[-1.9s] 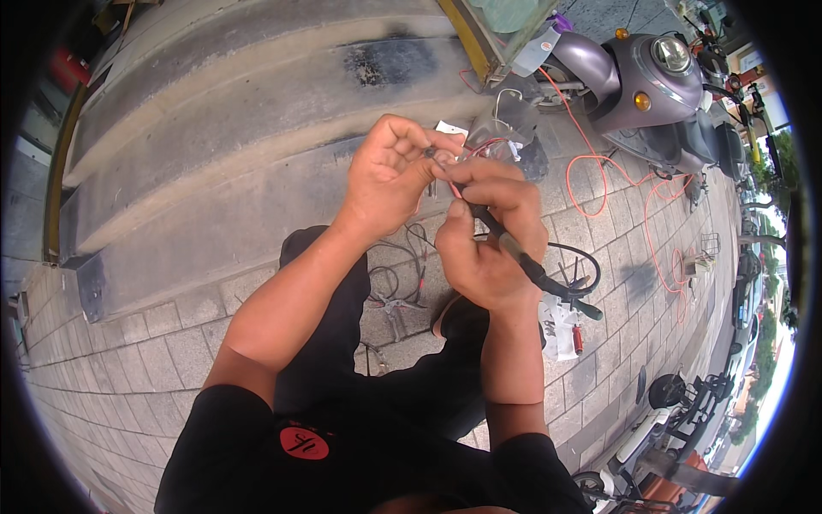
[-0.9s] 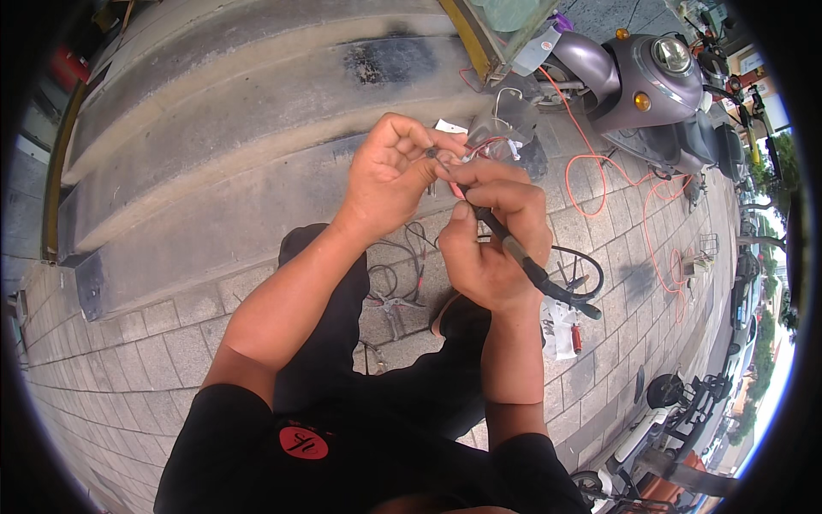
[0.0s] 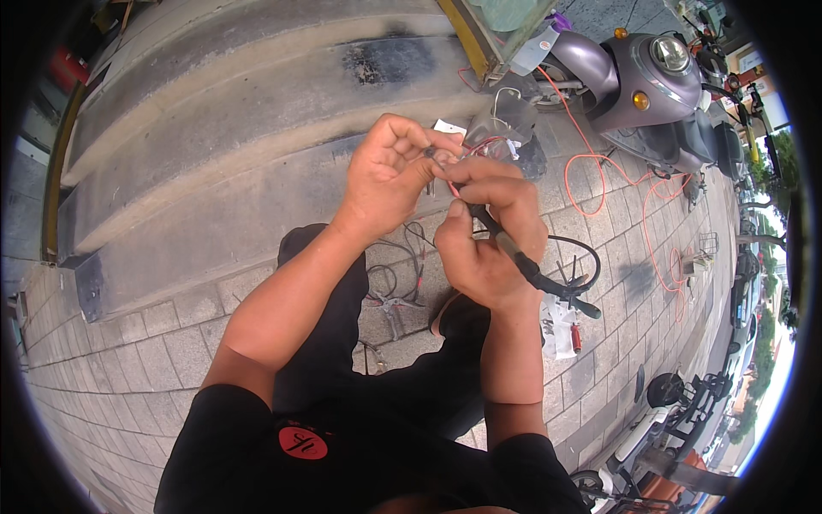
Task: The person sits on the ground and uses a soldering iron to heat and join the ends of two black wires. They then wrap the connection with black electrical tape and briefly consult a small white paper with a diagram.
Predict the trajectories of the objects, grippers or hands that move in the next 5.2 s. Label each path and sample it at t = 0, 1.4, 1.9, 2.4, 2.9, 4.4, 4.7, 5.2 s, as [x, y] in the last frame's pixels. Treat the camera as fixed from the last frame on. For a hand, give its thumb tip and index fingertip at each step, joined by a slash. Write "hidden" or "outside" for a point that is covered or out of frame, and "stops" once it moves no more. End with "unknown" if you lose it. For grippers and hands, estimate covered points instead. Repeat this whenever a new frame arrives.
black cable with taped sleeve and red wire end: [509, 245] [453, 156] [445, 152] [490, 152] [525, 157] [522, 162] stops
short black connector lead: [430, 152] [420, 144] [427, 139] [478, 138] [497, 169] stops
left hand: [441, 161]/[423, 142] [417, 127]/[415, 134] [437, 156]/[437, 153] [491, 160]/[485, 144] [498, 178]/[502, 160] [493, 181]/[497, 168] stops
right hand: [451, 209]/[468, 193] [435, 177]/[430, 170] [441, 171]/[432, 170] [482, 168]/[470, 159] [515, 167]/[506, 155] [511, 170]/[502, 160] stops

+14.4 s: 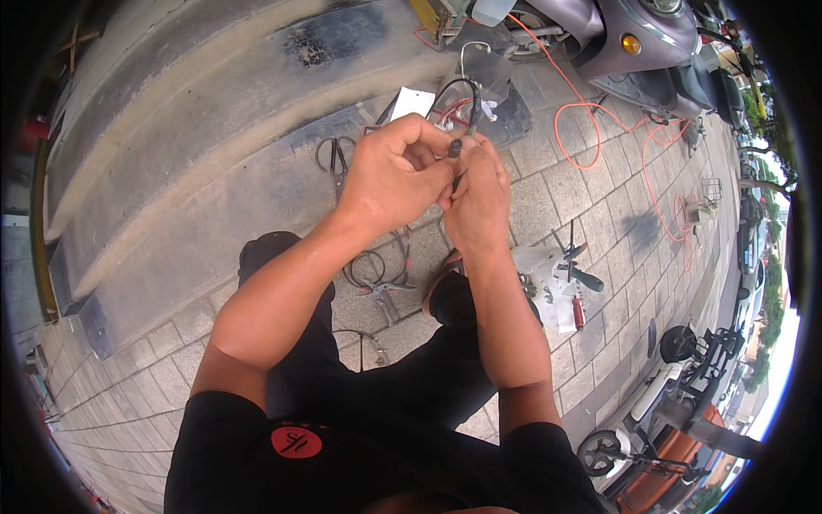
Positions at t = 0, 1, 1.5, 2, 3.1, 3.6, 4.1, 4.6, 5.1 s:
black cable with taped sleeve and red wire end: [471, 130] [465, 131] [462, 130] stops
short black connector lead: [455, 148] [453, 173] [452, 172] stops
left hand: [459, 169]/[451, 152] [448, 175]/[442, 165] [447, 174]/[438, 167] [441, 170]/[440, 164] stops
right hand: [468, 139]/[453, 141] [458, 138]/[445, 143] [456, 138]/[440, 145] [453, 136]/[439, 144] stops

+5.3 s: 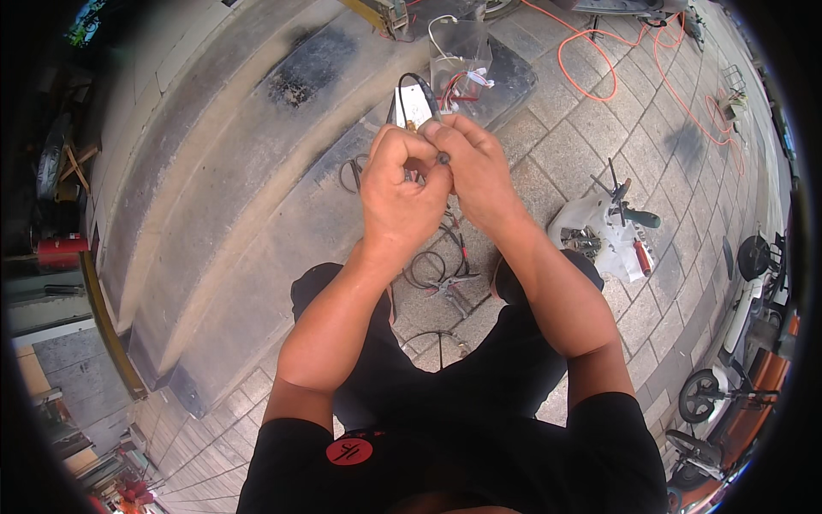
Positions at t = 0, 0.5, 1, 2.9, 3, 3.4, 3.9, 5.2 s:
black cable with taped sleeve and red wire end: [437, 116] [436, 115] [436, 115] [441, 114] [441, 114] [440, 114] [522, 80] [493, 222]
short black connector lead: [443, 158] [444, 158] [445, 157] [448, 159] [448, 159] [448, 159] [417, 144] [401, 140]
left hand: [434, 162]/[428, 155] [434, 162]/[428, 155] [436, 162]/[432, 156] [440, 163]/[434, 153] [440, 163]/[434, 153] [439, 163]/[433, 154] [430, 141]/[415, 139] [412, 131]/[392, 140]
right hand: [432, 123]/[428, 141] [433, 124]/[429, 140] [434, 123]/[427, 138] [439, 124]/[427, 136] [439, 124]/[427, 135] [437, 126]/[428, 137] [528, 74]/[501, 87] [429, 196]/[445, 197]

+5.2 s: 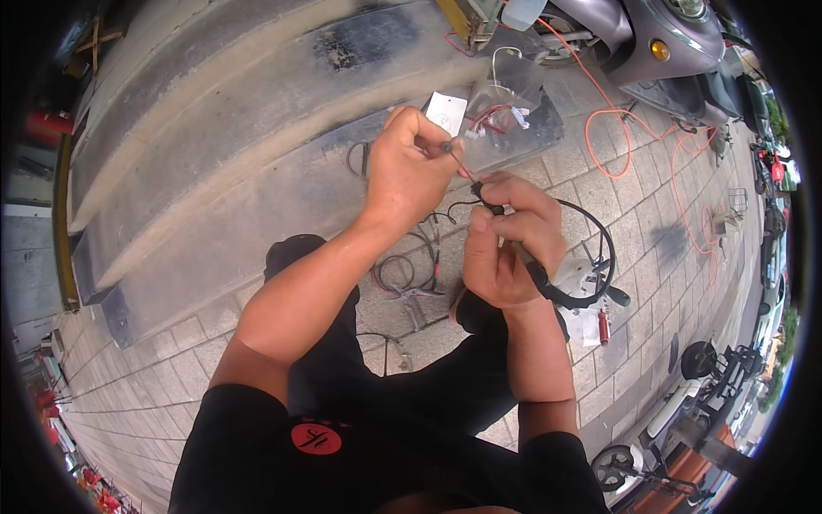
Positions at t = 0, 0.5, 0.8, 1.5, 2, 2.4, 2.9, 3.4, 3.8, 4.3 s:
black cable with taped sleeve and red wire end: [527, 258] [516, 259] [514, 257] [514, 257] [514, 255] [511, 257] [505, 261] [500, 262] stops
right hand: [474, 213]/[493, 220] [469, 211]/[490, 220] [468, 210]/[490, 217] [470, 209]/[489, 220] [469, 209]/[486, 212] [462, 195]/[478, 188] [460, 203]/[473, 193] [456, 204]/[468, 193] stops

